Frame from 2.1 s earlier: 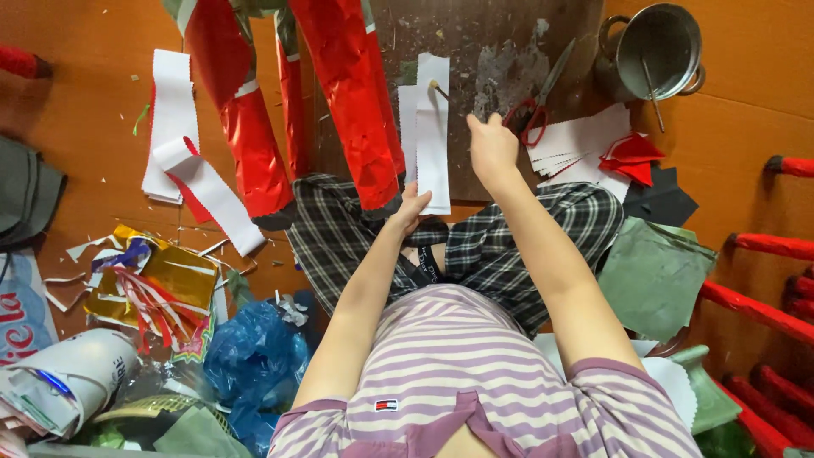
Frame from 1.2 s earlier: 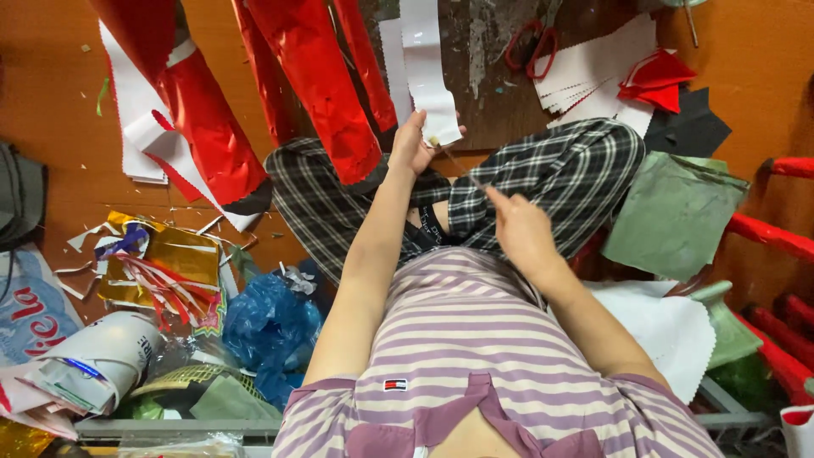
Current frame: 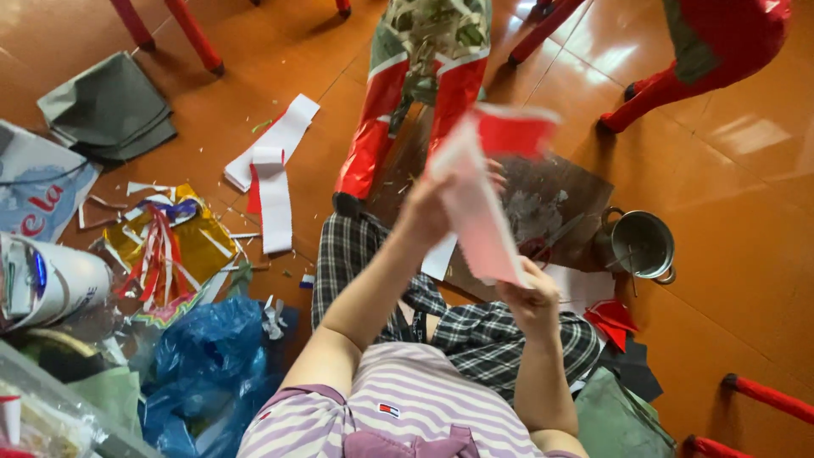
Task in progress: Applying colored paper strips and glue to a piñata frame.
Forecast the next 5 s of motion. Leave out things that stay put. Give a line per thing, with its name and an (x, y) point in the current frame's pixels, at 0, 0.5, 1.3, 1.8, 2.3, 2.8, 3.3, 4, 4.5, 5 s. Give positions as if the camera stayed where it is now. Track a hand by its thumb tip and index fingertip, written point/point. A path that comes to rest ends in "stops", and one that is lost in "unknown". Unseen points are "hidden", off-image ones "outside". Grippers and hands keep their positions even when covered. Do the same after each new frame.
horse piñata frame with red legs: (426, 70) (426, 70) (426, 70) (426, 70) (489, 67) (493, 68) (515, 91) (514, 98) (504, 107) (507, 105)
long red-and-white paper strip: (477, 191) (376, 260) (469, 113) (480, 99) (483, 109) (487, 104) (461, 88) (479, 76) (469, 84) (467, 77)
left hand: (462, 168)/(474, 151) (332, 234)/(328, 235) (366, 117)/(366, 113) (449, 100)/(454, 95) (457, 97)/(465, 82) (464, 90)/(459, 94) (478, 118)/(466, 79) (484, 111)/(491, 78) (453, 80)/(460, 85) (444, 65)/(446, 76)
right hand: (494, 280)/(495, 279) (420, 273)/(421, 287) (544, 86)/(531, 97) (509, 86)/(511, 103) (512, 106)/(511, 130) (514, 102)/(518, 125) (473, 62)/(472, 88) (500, 59)/(484, 71) (491, 31)/(499, 56) (505, 58)/(485, 36)

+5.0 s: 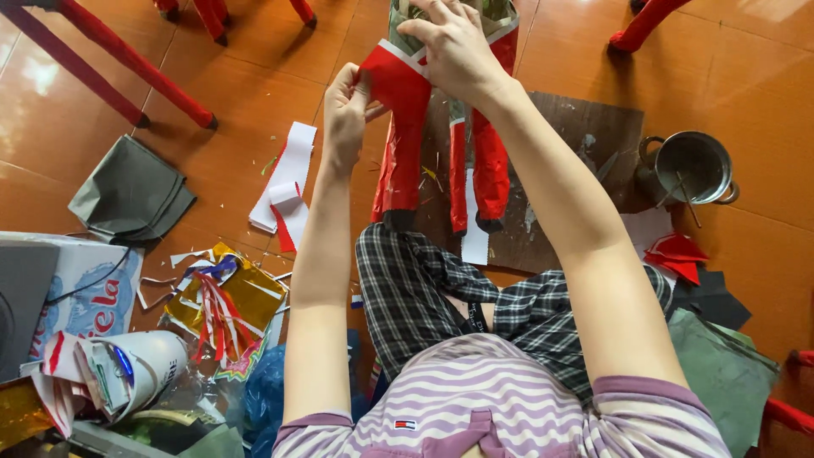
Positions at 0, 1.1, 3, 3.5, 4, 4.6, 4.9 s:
horse piñata frame with red legs: (448, 89) (420, 52) (441, 78) (374, 74) stops
long red-and-white paper strip: (397, 76) (423, 81) (327, 103) (456, 135) (587, 168) (536, 206) (542, 198)
wooden glue applicator stick: (668, 193) (668, 193) (668, 193) (668, 193) (668, 193) (668, 193) (684, 165)
left hand: (369, 74)/(375, 84) (424, 108)/(417, 106) (253, 71)/(258, 64) unknown
right hand: (430, 42)/(401, 28) (425, 114)/(437, 100) (468, 205)/(471, 174) (455, 211)/(478, 159) (584, 175)/(614, 145) (599, 160)/(598, 139) (652, 196)/(677, 178)

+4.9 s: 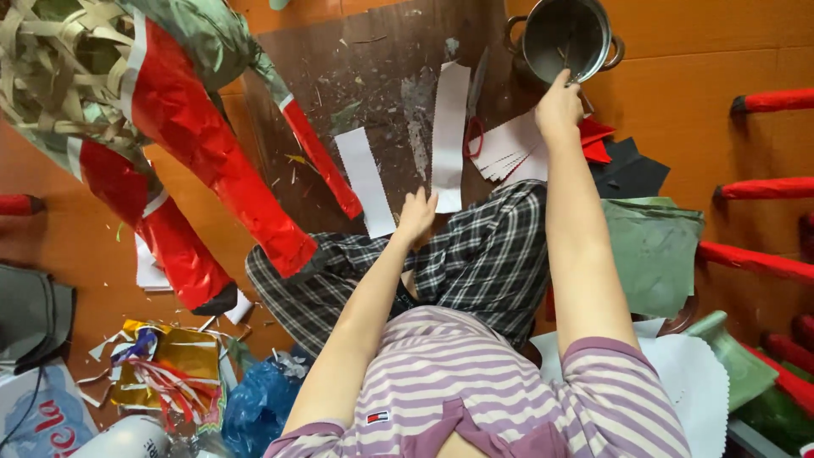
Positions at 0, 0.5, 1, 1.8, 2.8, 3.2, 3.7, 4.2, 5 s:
short red-and-white paper strip: (365, 182) (375, 166) (373, 167) (368, 170) (377, 160) (379, 155) (398, 149) (329, 258) (203, 98)
wooden glue applicator stick: (565, 66) (540, 67) (521, 68) (350, 148) (383, 139) (471, 70) (549, 76) stops
left hand: (434, 194)/(424, 191) (392, 216)/(375, 212) (394, 215)/(385, 211) (386, 217)/(381, 199) (384, 196)/(385, 195) (384, 189)/(387, 188) (398, 160)/(401, 160) (295, 219)/(333, 201) (143, 149)/(151, 128)
right hand: (553, 96)/(570, 68) (532, 115)/(536, 104) (508, 112)/(507, 115) (400, 165)/(382, 156) (423, 172)/(407, 157) (469, 115)/(464, 99) (482, 121)/(455, 132) (331, 297)/(338, 292) (207, 78)/(222, 89)

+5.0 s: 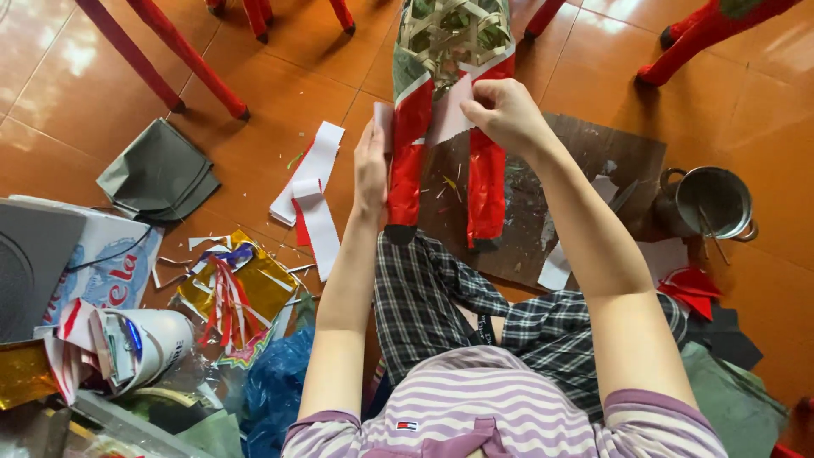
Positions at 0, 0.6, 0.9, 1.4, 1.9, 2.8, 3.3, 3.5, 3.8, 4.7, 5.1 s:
horse piñata frame with red legs: (452, 83) (471, 74) (466, 74) (473, 78) (480, 83) (476, 82) (471, 126) (464, 132) (484, 83) stops
long red-and-white paper strip: (566, 248) (566, 248) (566, 248) (566, 248) (566, 248) (566, 248) (566, 248) (566, 248) (566, 248) (451, 231) (467, 134)
short red-and-white paper strip: (439, 117) (440, 113) (437, 109) (428, 108) (435, 105) (437, 100) (433, 108) hidden hidden hidden hidden
left hand: (375, 130)/(380, 120) (419, 128)/(423, 100) (432, 125)/(434, 104) (437, 131)/(422, 106) (418, 110)/(419, 111) (421, 148)/(433, 139) (425, 191)/(408, 149) (392, 172)/(400, 148) (360, 198)/(387, 192) (411, 211)/(438, 199) (395, 134)/(414, 126)
right hand: (468, 105)/(471, 117) (448, 118)/(450, 131) (439, 110)/(442, 126) (422, 99)/(432, 115) (427, 101)/(430, 33) (500, 164)/(544, 115) (508, 230)/(533, 175) (575, 223)/(580, 220) (568, 253)/(582, 255) (466, 290)/(467, 255) (504, 139)/(503, 117)

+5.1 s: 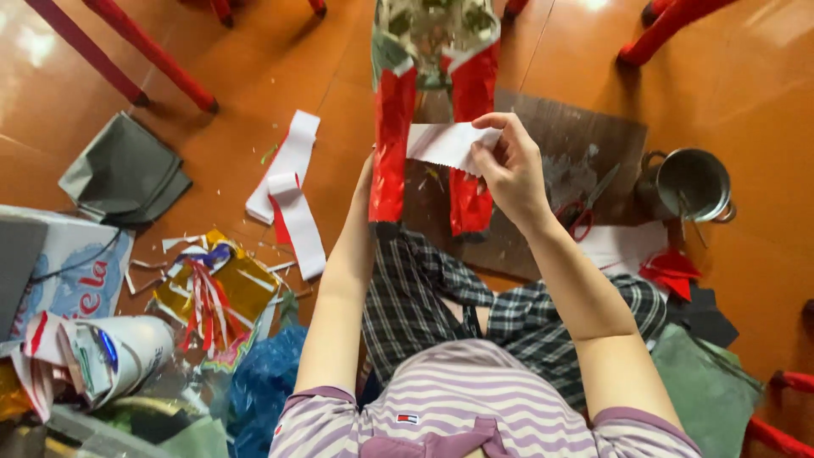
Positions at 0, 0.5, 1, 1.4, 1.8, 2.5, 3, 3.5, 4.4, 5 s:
horse piñata frame with red legs: (435, 76) (435, 76) (435, 76) (435, 76) (435, 76) (435, 76) (435, 76) (435, 76) (475, 102) (477, 86)
long red-and-white paper strip: (439, 145) (448, 115) (481, 115) (483, 115) (482, 125) (459, 130) (452, 120) (480, 107) (459, 100) (445, 74)
left hand: (367, 138)/(387, 129) (373, 89)/(375, 88) (393, 92)/(397, 81) (381, 119)/(350, 93) (387, 161)/(393, 166) (401, 115)/(416, 113) (365, 93)/(363, 88) (442, 101)/(440, 90) (448, 118)/(451, 87) (421, 67)/(426, 72)
right hand: (479, 148)/(477, 125) (508, 124)/(505, 103) (523, 114)/(519, 79) (521, 113)/(518, 77) (495, 116)/(491, 84) (498, 127)/(497, 95) (498, 120)/(499, 92) (500, 104)/(500, 72) (457, 73)/(450, 32) (465, 84)/(464, 57)

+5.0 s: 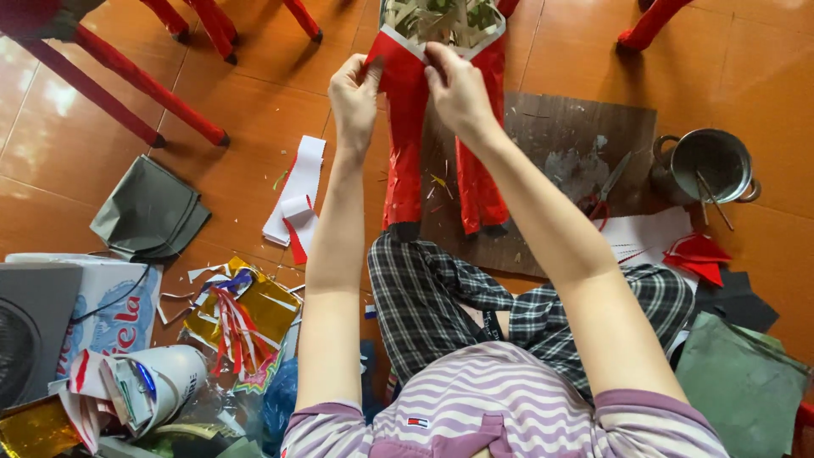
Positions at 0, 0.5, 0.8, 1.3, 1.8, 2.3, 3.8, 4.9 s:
horse piñata frame with red legs: (443, 70) (443, 70) (439, 75) (442, 78) (435, 97) (432, 123) (352, 83) (352, 83)
long red-and-white paper strip: (401, 64) (395, 75) (396, 79) (410, 83) (404, 80) (398, 94) (299, 96) (299, 96)
stack of white paper strips: (644, 234) (644, 234) (644, 234) (644, 234) (644, 234) (644, 234) (641, 236) (500, 223)
left hand: (382, 61)/(388, 65) (376, 68)/(380, 70) (373, 67)/(369, 57) (392, 84)/(388, 46) (404, 199)/(386, 161) (408, 212)/(377, 160) (482, 259)/(488, 261) (485, 252)/(476, 235)
right hand: (427, 71)/(422, 45) (417, 78)/(417, 67) (419, 86)/(416, 70) (426, 95)/(413, 68) (461, 124)/(469, 69) (460, 226)/(485, 173) (601, 251)/(602, 245) (557, 220)/(560, 197)

